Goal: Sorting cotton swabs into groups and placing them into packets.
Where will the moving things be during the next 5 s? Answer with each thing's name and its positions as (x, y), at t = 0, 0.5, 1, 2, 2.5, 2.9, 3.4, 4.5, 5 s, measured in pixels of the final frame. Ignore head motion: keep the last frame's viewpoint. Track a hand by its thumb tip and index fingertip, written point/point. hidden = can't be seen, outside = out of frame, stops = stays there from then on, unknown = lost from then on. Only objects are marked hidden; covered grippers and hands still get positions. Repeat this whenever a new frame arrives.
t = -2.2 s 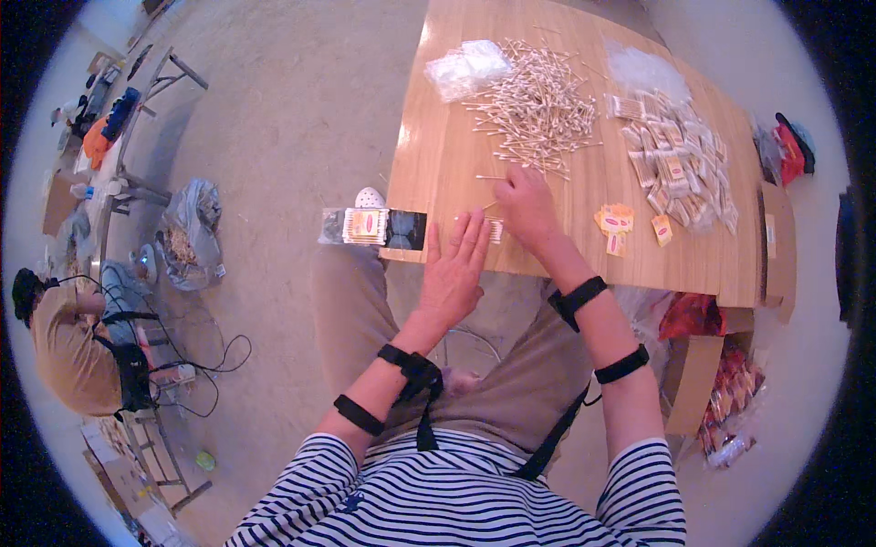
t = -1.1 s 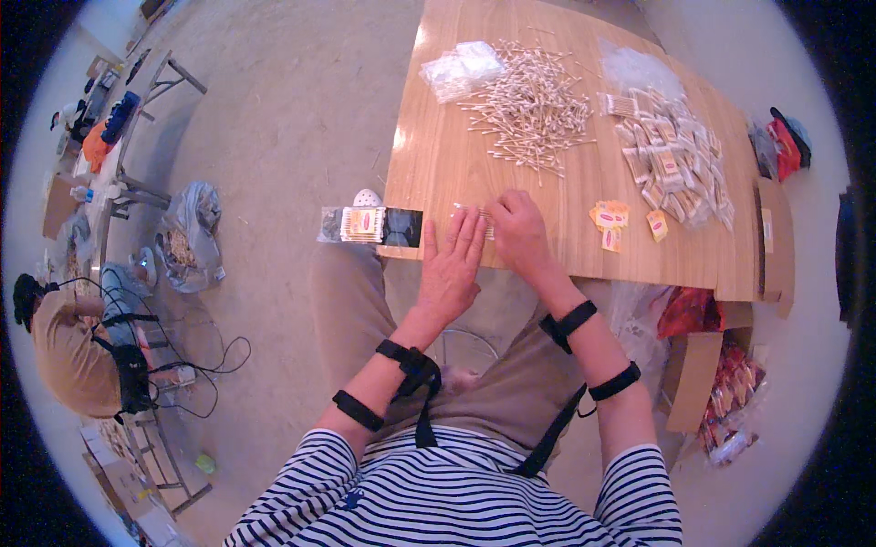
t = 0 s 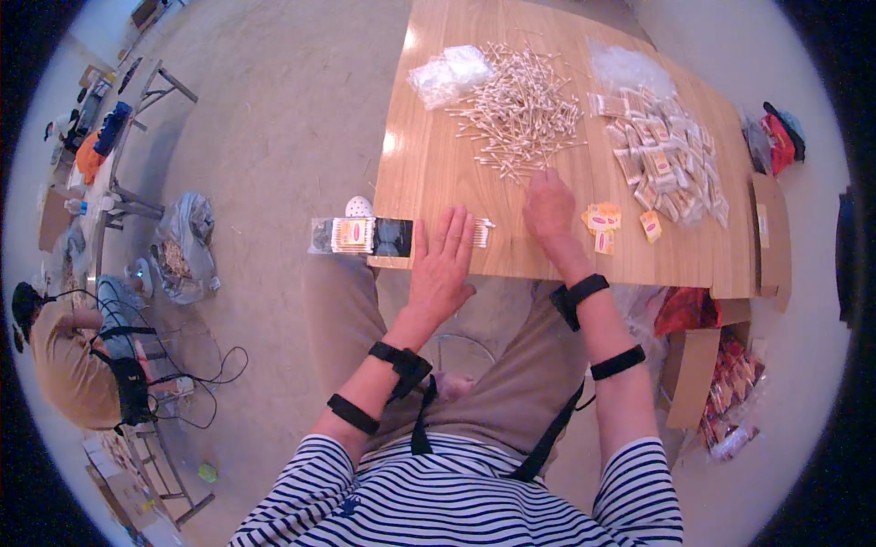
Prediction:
small bunch of cotton swabs: (545, 168) (532, 174) (476, 200) (480, 216) (480, 216) (480, 216) (480, 216) hidden hidden
right hand: (532, 193)/(534, 186) (531, 189)/(534, 188) (494, 195)/(496, 194) (494, 210)/(495, 203) (537, 179)/(546, 168) (567, 153)/(584, 143) (522, 186)/(551, 146) (475, 268)/(489, 210) (480, 275)/(494, 217)

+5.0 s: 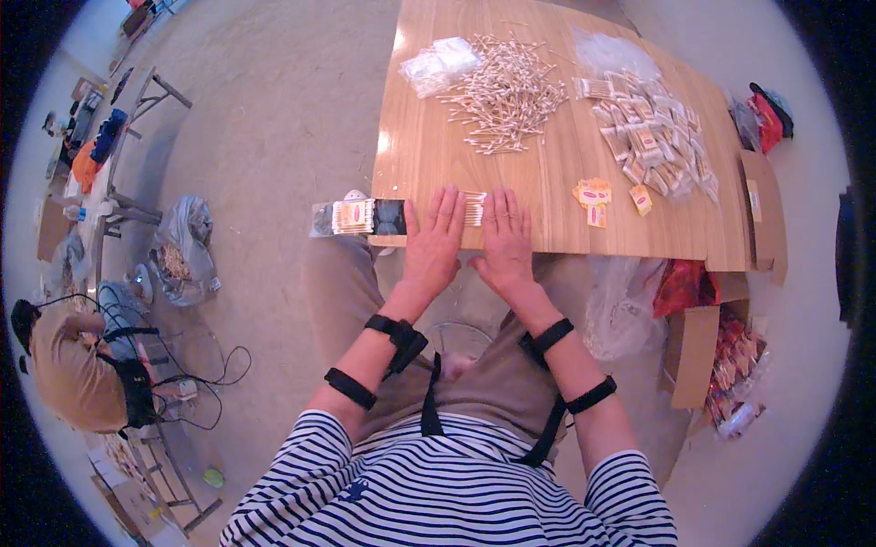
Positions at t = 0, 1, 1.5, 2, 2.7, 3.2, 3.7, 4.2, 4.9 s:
row of cotton swabs: (472, 209) (472, 206) (465, 207) (455, 210) (457, 209) (459, 210) (456, 211) (449, 214) (449, 214)
left hand: (453, 255)/(461, 196) (454, 252)/(461, 194) (454, 244)/(460, 195) (435, 259)/(439, 203) (441, 256)/(446, 198) (448, 259)/(449, 194) (448, 256)/(451, 196) (436, 287)/(435, 230) (444, 280)/(436, 224)
right hand: (478, 255)/(488, 197) (474, 246)/(482, 195) (465, 245)/(470, 188) (468, 243)/(472, 189) (464, 247)/(471, 191) (463, 248)/(471, 191) (458, 249)/(464, 193) (464, 239)/(465, 193) (466, 241)/(466, 191)

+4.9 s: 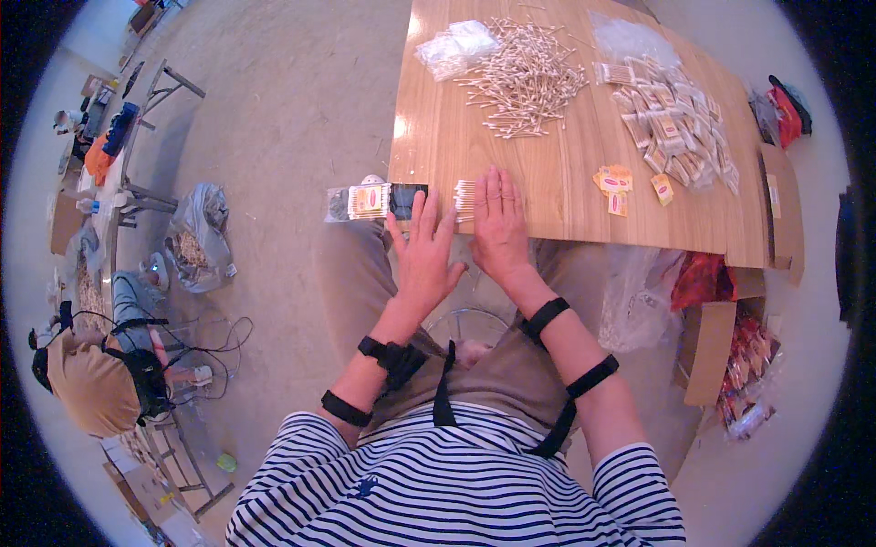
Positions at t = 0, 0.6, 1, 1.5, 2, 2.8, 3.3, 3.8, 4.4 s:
left hand: (461, 267)/(454, 210) (463, 264)/(455, 206) (465, 267)/(454, 206) (464, 262)/(454, 198) (464, 257)/(455, 194) (461, 255)/(452, 194) (461, 246)/(453, 193) (459, 181)/(459, 180) (493, 145)/(491, 142)

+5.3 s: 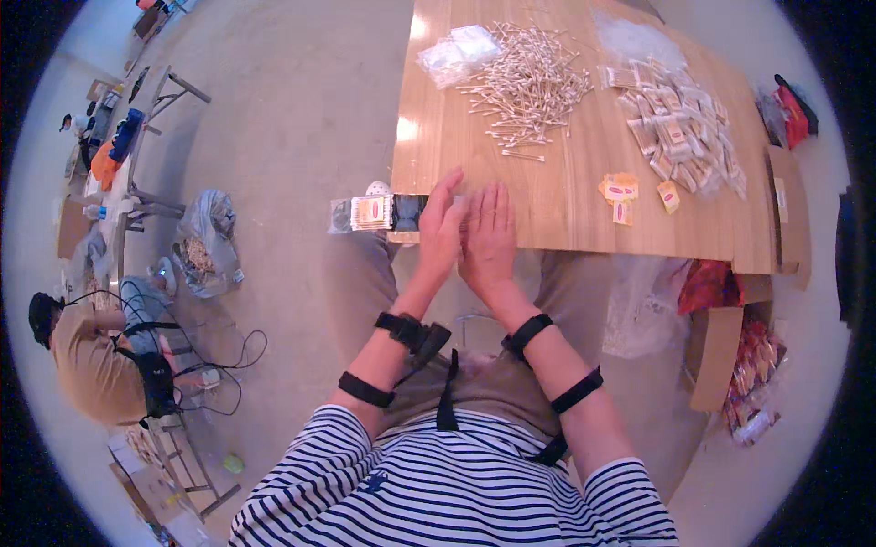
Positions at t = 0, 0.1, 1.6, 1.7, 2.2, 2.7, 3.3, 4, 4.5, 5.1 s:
left hand: (463, 203)/(460, 174) (460, 222)/(454, 183) (445, 250)/(447, 194) (448, 250)/(445, 194) (458, 240)/(455, 195) (466, 226)/(465, 190) (465, 225)/(464, 190) (463, 226)/(464, 192) (469, 227)/(470, 193) (467, 234)/(465, 202)

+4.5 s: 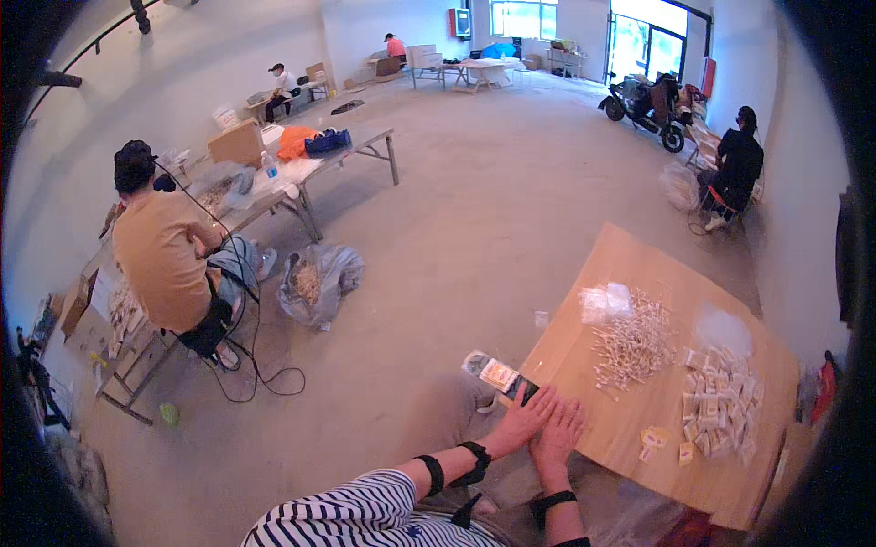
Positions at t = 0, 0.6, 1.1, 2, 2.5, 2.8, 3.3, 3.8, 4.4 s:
row of cotton swabs: hidden hidden (550, 412) (529, 404) (507, 388) (505, 385) (519, 395) (511, 389) (509, 389)
left hand: (538, 422)/(553, 400) (536, 425)/(549, 403) (483, 384)/(488, 395) (477, 371)/(486, 375) (482, 364)/(487, 368) (487, 363)/(489, 366) (491, 362)/(491, 365) (490, 362)/(490, 364) (480, 356)/(483, 360)
right hand: (535, 430)/(563, 402) (536, 433)/(562, 405) (531, 440)/(564, 403) (509, 430)/(546, 393) (492, 414)/(527, 379) (491, 402)/(527, 375) (499, 426)/(544, 389) (489, 416)/(531, 382) (488, 415)/(531, 380)

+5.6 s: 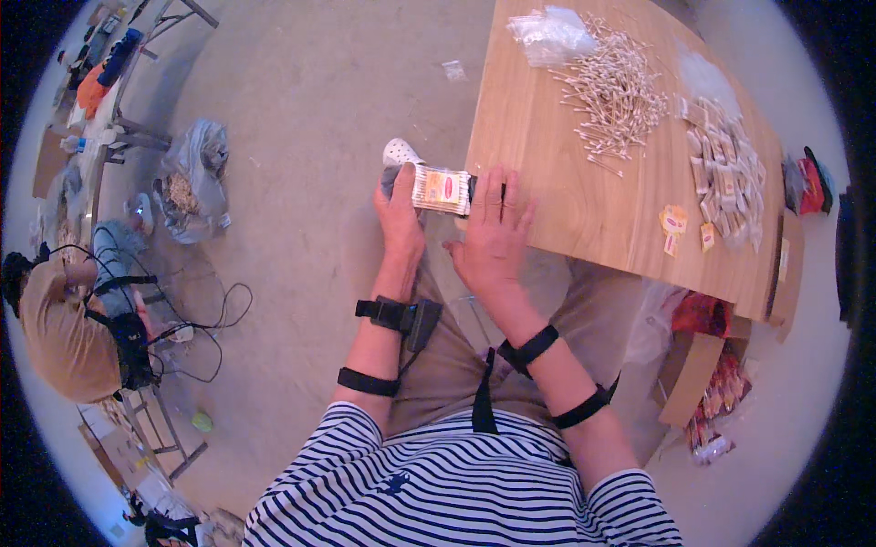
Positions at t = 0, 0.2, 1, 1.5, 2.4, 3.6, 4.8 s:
clear swab packet with yellow label: (438, 189) (434, 188) (438, 189) (433, 188) (410, 180) (413, 179) (420, 186)
left hand: (406, 165)/(408, 165) (404, 165)/(405, 165) (407, 164)/(407, 163) (403, 163)/(403, 162) (390, 164)/(399, 166) (393, 174)/(401, 171) (536, 273)/(562, 199)
right hand: (457, 239)/(487, 173) (453, 237)/(477, 173) (456, 235)/(481, 170) (453, 235)/(471, 173) (466, 233)/(472, 179) (466, 222)/(502, 170) (584, 179)/(588, 157)

